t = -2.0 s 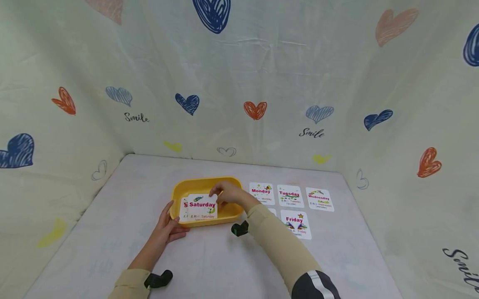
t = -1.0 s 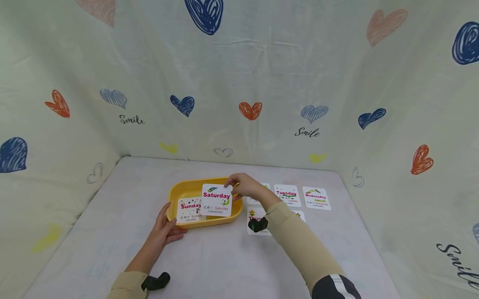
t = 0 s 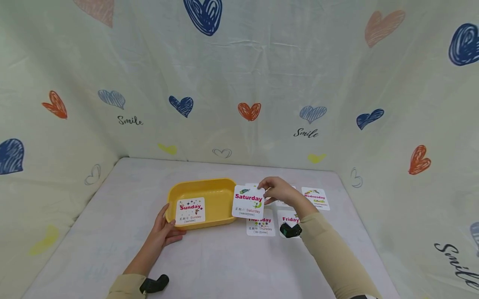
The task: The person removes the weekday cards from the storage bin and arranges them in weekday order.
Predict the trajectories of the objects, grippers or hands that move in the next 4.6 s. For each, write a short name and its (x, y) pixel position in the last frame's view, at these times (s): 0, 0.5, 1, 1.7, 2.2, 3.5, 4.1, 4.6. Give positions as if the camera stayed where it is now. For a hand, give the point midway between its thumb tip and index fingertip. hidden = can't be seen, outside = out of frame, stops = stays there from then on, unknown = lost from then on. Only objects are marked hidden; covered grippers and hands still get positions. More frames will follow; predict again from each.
white Saturday card: (249, 202) (262, 213) (278, 218) (295, 225) (304, 226) (322, 227) stops
right hand: (259, 194) (274, 203) (290, 207) (307, 214) (316, 217) (329, 220) stops

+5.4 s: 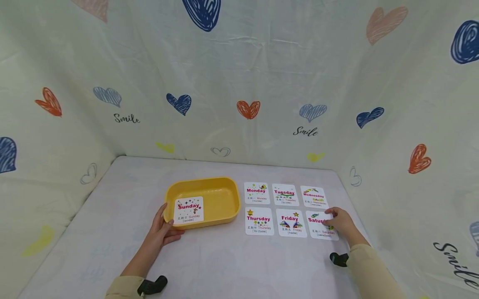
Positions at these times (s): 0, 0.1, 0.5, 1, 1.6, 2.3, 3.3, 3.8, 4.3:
right hand: (325, 221) (326, 221) (325, 221) (322, 214) (290, 204) (252, 201) (212, 196) (202, 199) (196, 203)

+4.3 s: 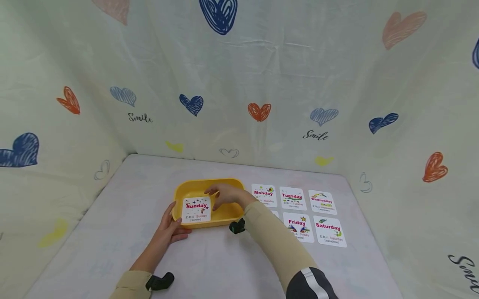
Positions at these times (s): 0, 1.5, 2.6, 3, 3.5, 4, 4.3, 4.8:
white Sunday card: (196, 210) (196, 212) (197, 211) (197, 211) (201, 210) (202, 209) (205, 206) (212, 202)
right hand: (205, 203) (204, 206) (201, 209) (201, 210) (204, 205) (204, 201) (208, 195) (219, 190)

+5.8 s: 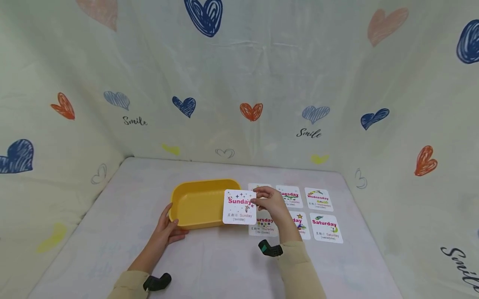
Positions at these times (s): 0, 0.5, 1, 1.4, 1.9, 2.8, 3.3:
white Sunday card: (239, 207) (251, 219) (258, 232) (262, 246) (266, 253) stops
right hand: (250, 197) (262, 210) (270, 223) (273, 236) (275, 242) (273, 246) (272, 246)

